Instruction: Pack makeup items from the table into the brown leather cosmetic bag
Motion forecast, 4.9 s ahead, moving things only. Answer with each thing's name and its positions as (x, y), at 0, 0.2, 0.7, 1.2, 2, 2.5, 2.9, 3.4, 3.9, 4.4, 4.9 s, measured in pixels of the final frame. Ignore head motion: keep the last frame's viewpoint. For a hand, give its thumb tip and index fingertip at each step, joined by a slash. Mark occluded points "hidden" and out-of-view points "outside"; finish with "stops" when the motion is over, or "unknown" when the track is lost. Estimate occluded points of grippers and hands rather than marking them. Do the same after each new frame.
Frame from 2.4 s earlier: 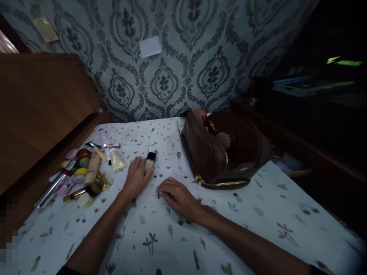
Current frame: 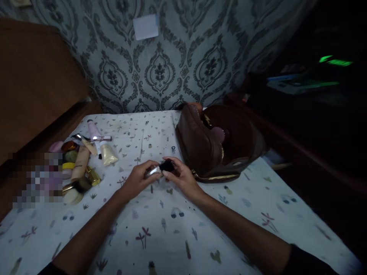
foundation bottle with black cap: (160, 169) (160, 169) (161, 169) (164, 169) (240, 129) (263, 114) (264, 113) (272, 110) (290, 101) (258, 115) (244, 128)
left hand: (161, 174)/(160, 168) (160, 174)/(160, 168) (161, 177)/(160, 166) (160, 174)/(160, 162) (230, 152)/(225, 142) (245, 136)/(242, 126) (243, 134)/(246, 119) (252, 133)/(255, 116) (261, 126)/(265, 104) (242, 134)/(236, 124) (242, 150)/(232, 122)
right hand: (162, 172)/(162, 159) (162, 173)/(162, 160) (163, 172)/(165, 162) (163, 176)/(164, 162) (252, 132)/(260, 115) (286, 109)/(289, 97) (299, 95)/(283, 97) (305, 93)/(284, 96) (288, 104)/(288, 92) (254, 117)/(266, 106) (243, 129)/(247, 119)

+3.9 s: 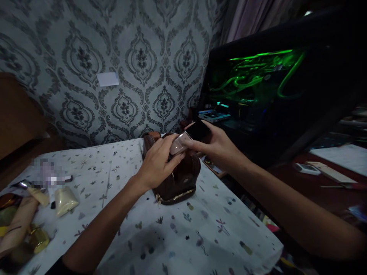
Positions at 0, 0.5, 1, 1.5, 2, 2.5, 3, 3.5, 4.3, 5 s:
foundation bottle with black cap: (189, 138) (183, 145) (180, 153) (182, 153) hidden hidden hidden hidden hidden hidden
left hand: (182, 153)/(182, 138) (179, 158)/(176, 151) (184, 170)/(174, 149) (180, 176)/(170, 171) (179, 178)/(171, 173) stops
right hand: (181, 143)/(187, 133) (176, 148)/(183, 139) (176, 155)/(179, 148) (177, 155)/(176, 143) (181, 165)/(179, 156) (186, 158)/(183, 158) (188, 159)/(179, 157) (187, 161)/(178, 159) (177, 160)/(178, 156) (178, 156)/(180, 155)

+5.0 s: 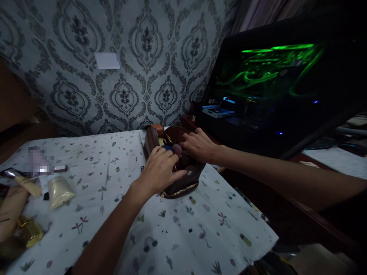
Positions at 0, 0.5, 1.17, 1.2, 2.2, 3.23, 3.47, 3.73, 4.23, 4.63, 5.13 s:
left hand: (186, 171)/(176, 167) (185, 171)/(175, 166) (185, 170)/(176, 166) (185, 170)/(176, 166) (186, 170)/(176, 166) (189, 179)/(189, 177) (179, 182)/(189, 170) (166, 192)/(179, 181) (118, 201)/(124, 188) (82, 192)/(63, 181) (39, 194)/(38, 186)
right hand: (184, 149)/(185, 148) (190, 154)/(186, 152) stops

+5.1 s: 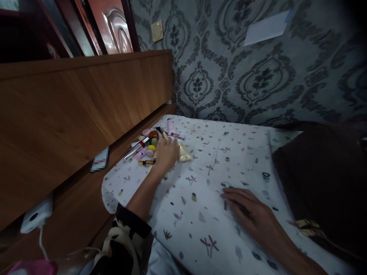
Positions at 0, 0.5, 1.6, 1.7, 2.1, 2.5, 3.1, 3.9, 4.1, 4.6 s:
small jar with yellow lid: (151, 150) hidden (207, 172) (216, 181) (232, 194) (238, 202) (240, 208) (234, 211) (238, 209) (258, 215)
left hand: (178, 147)/(175, 143) (155, 147)/(154, 146) (217, 175)/(211, 160) (221, 174)/(220, 162) (239, 205)/(234, 181) (238, 213)/(250, 187) (227, 215)/(247, 192) (239, 215)/(236, 203) (243, 216)/(243, 202) (254, 217)/(264, 209)
right hand: (228, 201)/(221, 199) (229, 201)/(220, 198) (230, 201)/(221, 198) (232, 201)/(221, 197) (239, 200)/(237, 200) (241, 198)/(239, 202) (236, 214)/(237, 202) (225, 224)/(228, 203) (231, 223)/(233, 205) outside

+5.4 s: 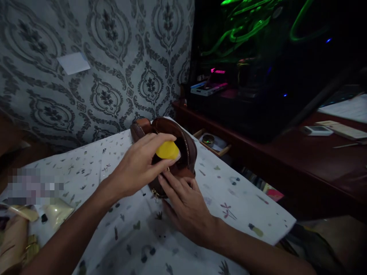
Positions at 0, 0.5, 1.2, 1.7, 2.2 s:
small jar with yellow lid: (168, 151) (180, 161) (175, 164) (169, 162) (169, 165)
left hand: (173, 157)/(176, 140) (174, 163)/(178, 155) (163, 185)/(171, 179) (163, 190)/(172, 182) (164, 191)/(172, 182)
right hand: (165, 195)/(156, 177) (167, 200)/(161, 193) (175, 153)/(167, 155) (175, 177)/(182, 177) (194, 160)/(193, 167)

